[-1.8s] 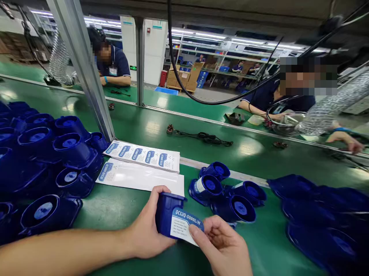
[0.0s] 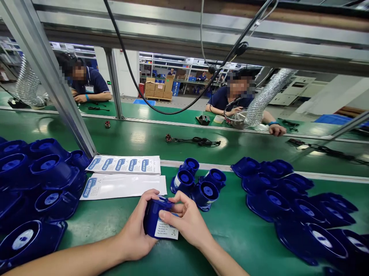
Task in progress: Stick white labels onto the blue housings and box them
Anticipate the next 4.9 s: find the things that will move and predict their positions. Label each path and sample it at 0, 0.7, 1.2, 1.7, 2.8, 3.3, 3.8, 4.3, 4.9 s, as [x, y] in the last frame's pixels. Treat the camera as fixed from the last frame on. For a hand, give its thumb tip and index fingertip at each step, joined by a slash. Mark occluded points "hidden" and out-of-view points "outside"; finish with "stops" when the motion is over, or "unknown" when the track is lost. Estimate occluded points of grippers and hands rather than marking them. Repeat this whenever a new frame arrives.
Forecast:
blue plastic housing: [159, 217] [163, 196] [161, 206] [162, 209] [162, 212] [162, 211] [162, 214] [163, 219] [163, 219]
white and blue label: [168, 225] [171, 195] [169, 207] [167, 208] [167, 210] [167, 211] [168, 213] [167, 223] [166, 222]
left hand: [163, 230]/[158, 201] [158, 216]/[146, 196] [156, 215]/[153, 187] [157, 219]/[157, 198] [165, 219]/[158, 205] [166, 219]/[159, 196] [167, 215]/[160, 202] [166, 205]/[164, 194] [161, 198]/[161, 190]
right hand: [159, 212]/[172, 205] [159, 220]/[167, 192] [166, 220]/[167, 197] [165, 221]/[166, 199] [167, 223]/[170, 204] [167, 223]/[170, 204] [170, 220]/[176, 210] [169, 218]/[173, 213] [164, 221]/[166, 209]

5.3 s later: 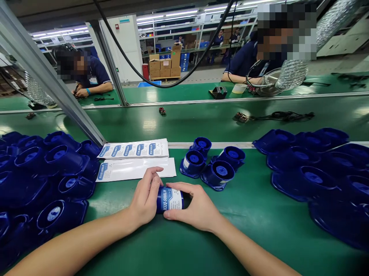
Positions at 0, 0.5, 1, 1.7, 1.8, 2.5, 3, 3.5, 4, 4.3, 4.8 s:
blue plastic housing: [170, 200] [173, 208] [173, 212] [171, 210] [171, 210] [170, 213] [169, 209] [163, 195] [161, 192] [163, 192] [164, 192]
white and blue label: [172, 199] [175, 210] [175, 215] [174, 211] [175, 210] [174, 216] [170, 217] [164, 203] [159, 200] stops
left hand: [157, 177]/[162, 171] [162, 203]/[171, 190] [164, 207]/[173, 193] [160, 205]/[165, 187] [161, 207]/[167, 191] [162, 209]/[167, 193] [157, 197]/[163, 185] [159, 194]/[162, 178] [160, 189]/[159, 176] [161, 187]/[160, 173] [168, 196]/[161, 170]
right hand: [164, 217]/[164, 186] [169, 219]/[167, 198] [168, 206]/[170, 199] [164, 224]/[160, 201] [163, 223]/[162, 208] [170, 207]/[168, 202] [174, 214]/[164, 190] [172, 204]/[169, 173] [168, 196]/[168, 173] [167, 197]/[172, 173] [169, 196]/[173, 172]

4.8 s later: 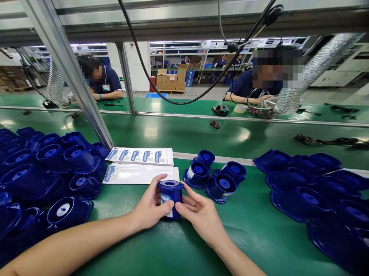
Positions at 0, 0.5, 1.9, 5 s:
blue plastic housing: [171, 199] [172, 197] [185, 216] [203, 197]
white and blue label: [114, 174] [114, 174] [114, 174] [173, 160]
left hand: [176, 203]/[168, 177] [179, 222]/[160, 168] [179, 209]/[181, 193] [185, 231]/[188, 206]
right hand: [176, 203]/[178, 181] [177, 201]/[180, 178] [176, 228]/[175, 186] [184, 196]/[181, 164]

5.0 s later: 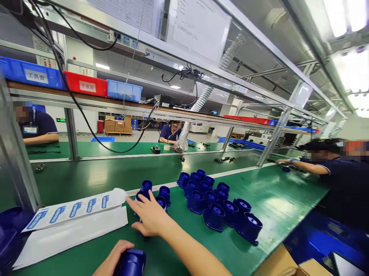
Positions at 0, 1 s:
blue plastic housing: [130, 264] [123, 244]
white and blue label: [119, 196] [138, 189]
left hand: [132, 262]/[134, 238] outside/[121, 232]
right hand: [129, 229]/[125, 197] [138, 231]/[144, 203]

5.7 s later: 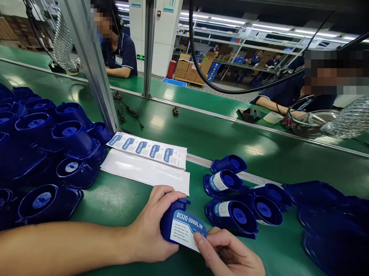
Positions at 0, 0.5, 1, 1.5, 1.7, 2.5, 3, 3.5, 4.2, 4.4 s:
blue plastic housing: [174, 221] [174, 220] [177, 228] [183, 235] [182, 236] [179, 217] [178, 208] [181, 214] [185, 223] [187, 225]
white and blue label: hidden hidden [186, 234] [188, 243] [187, 241] [184, 224] [184, 208] [187, 216] [192, 229] [193, 230]
left hand: [172, 238]/[187, 197] [174, 240]/[187, 198] [176, 243]/[192, 206] [177, 241]/[200, 221] [174, 240]/[199, 220] [180, 230]/[178, 195] [181, 228]/[174, 185] unknown

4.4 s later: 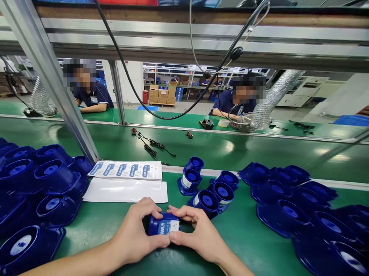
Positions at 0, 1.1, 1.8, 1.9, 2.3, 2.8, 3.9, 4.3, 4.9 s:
white and blue label: [168, 228] [169, 236] [165, 228] [164, 230] [165, 231] [165, 226] hidden hidden hidden
left hand: [166, 239]/[159, 223] [167, 251]/[166, 211] [156, 232]/[162, 216] [156, 233]/[163, 217] [156, 233]/[163, 218] [157, 229]/[156, 216] [156, 235]/[161, 225] [155, 236]/[166, 233] [157, 232]/[163, 222]
right hand: [170, 238]/[174, 218] [177, 244]/[172, 219] [172, 234]/[169, 225] [172, 232]/[168, 226] [171, 229]/[168, 229] [178, 223]/[177, 220] [173, 229]/[165, 229] [172, 232]/[170, 240] [172, 229]/[164, 230]

